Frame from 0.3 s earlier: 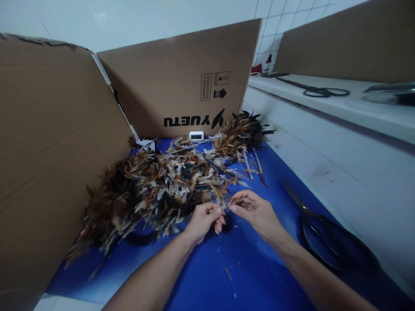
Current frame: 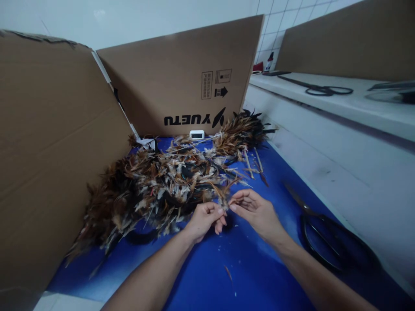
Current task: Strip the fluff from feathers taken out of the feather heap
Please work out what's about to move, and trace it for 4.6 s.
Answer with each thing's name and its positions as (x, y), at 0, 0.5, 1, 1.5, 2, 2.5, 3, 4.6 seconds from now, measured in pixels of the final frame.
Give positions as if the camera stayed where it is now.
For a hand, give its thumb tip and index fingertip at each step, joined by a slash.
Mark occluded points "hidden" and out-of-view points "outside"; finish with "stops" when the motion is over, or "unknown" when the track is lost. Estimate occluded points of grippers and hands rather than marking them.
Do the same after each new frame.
small bunch of brown feathers: (223, 198) (222, 198) (224, 197) (226, 200) (234, 204) (235, 201) (235, 206) (238, 206)
left hand: (225, 208)/(225, 216) (225, 209)/(224, 220) (225, 209)/(224, 220) (227, 213)/(225, 222) (229, 217)/(225, 226) (229, 213)/(230, 223) (230, 217)/(229, 226) (228, 212)/(227, 220)
right hand: (231, 206)/(235, 199) (226, 210)/(231, 204) (226, 209)/(231, 203) (226, 214)/(229, 211) (227, 216)/(228, 216) (227, 209)/(229, 213) (226, 216)/(228, 217) (267, 176)/(269, 182)

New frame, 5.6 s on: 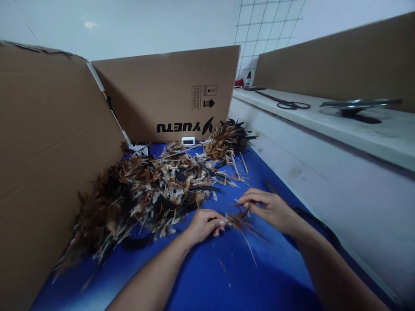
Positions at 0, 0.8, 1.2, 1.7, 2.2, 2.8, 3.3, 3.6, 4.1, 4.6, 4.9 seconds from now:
small bunch of brown feathers: (237, 222) (237, 225) (234, 225) (235, 227) (234, 227) (235, 216) (224, 202) (232, 209) (238, 226) (238, 233) (237, 235)
left hand: (227, 221)/(226, 229) (228, 222)/(228, 230) (228, 222)/(226, 230) (227, 223)/(225, 231) (227, 223)/(226, 231) (224, 216)/(223, 225) (217, 208)/(218, 215) (219, 211)/(220, 218) (228, 224)/(228, 232) stops
right hand: (244, 203)/(238, 206) (238, 215)/(243, 222) (236, 216)/(240, 223) (238, 222)/(234, 224) (241, 227)/(230, 224) (240, 211)/(234, 210) (233, 233)/(234, 240) (237, 223)/(234, 224) (238, 217)/(234, 223) (235, 226)/(233, 230) (236, 227)/(234, 232)

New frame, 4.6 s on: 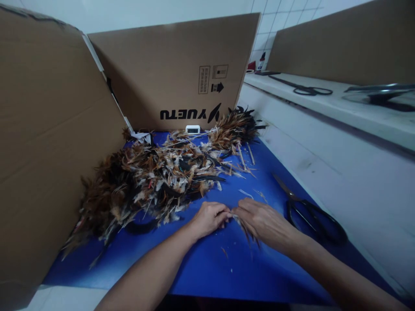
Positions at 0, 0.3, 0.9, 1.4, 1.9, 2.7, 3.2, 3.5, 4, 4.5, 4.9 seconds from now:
small bunch of brown feathers: (243, 223) (241, 224) (242, 211) (223, 188) (213, 177) (230, 194) (221, 187) (218, 185) (215, 181) (220, 186) (221, 188)
left hand: (232, 214)/(230, 221) (231, 214)/(230, 222) (231, 209)/(228, 218) (216, 192)/(216, 198) (210, 188)/(209, 191) (224, 198)/(227, 202) (217, 192)/(219, 195) (213, 191)/(215, 195) (212, 190)/(213, 192) (222, 196)/(222, 199) (220, 195)/(221, 199)
right hand: (240, 215)/(237, 219) (241, 216)/(238, 222) (244, 186)/(239, 189) (242, 189)/(241, 190) (252, 192)/(248, 195) (226, 200)/(225, 205) (226, 201)/(226, 207) (225, 205)/(228, 211) (230, 192)/(231, 197) (229, 197)/(231, 198) (223, 198)/(223, 200)

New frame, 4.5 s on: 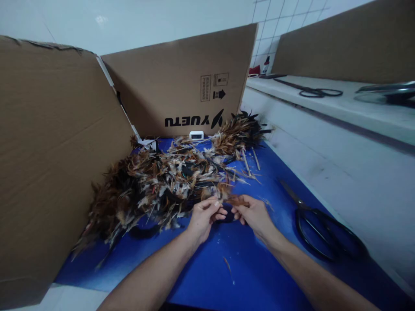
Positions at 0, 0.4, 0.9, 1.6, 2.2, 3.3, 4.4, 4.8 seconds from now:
small bunch of brown feathers: (222, 193) (222, 194) (227, 196) (225, 210) (225, 210) (225, 212) (229, 215) (230, 216)
left hand: (223, 203)/(223, 206) (221, 202)/(222, 206) (220, 203)/(224, 211) (225, 208)/(230, 218) (224, 206)/(223, 207) (221, 206)/(219, 206) (227, 209)/(224, 209) (230, 212)/(223, 210)
right hand: (232, 204)/(233, 205) (224, 205)/(225, 207) (227, 210)/(222, 213) (229, 208)/(224, 211) (233, 207)/(229, 213) stops

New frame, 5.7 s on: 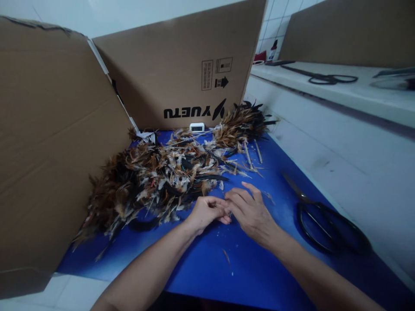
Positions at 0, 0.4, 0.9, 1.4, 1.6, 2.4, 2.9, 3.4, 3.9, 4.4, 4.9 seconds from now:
left hand: (235, 212)/(229, 208) (232, 210)/(228, 208) (231, 208)/(227, 208) (229, 204)/(226, 206) (229, 204)/(226, 205) (230, 207)/(223, 207) (229, 206)/(223, 205) stops

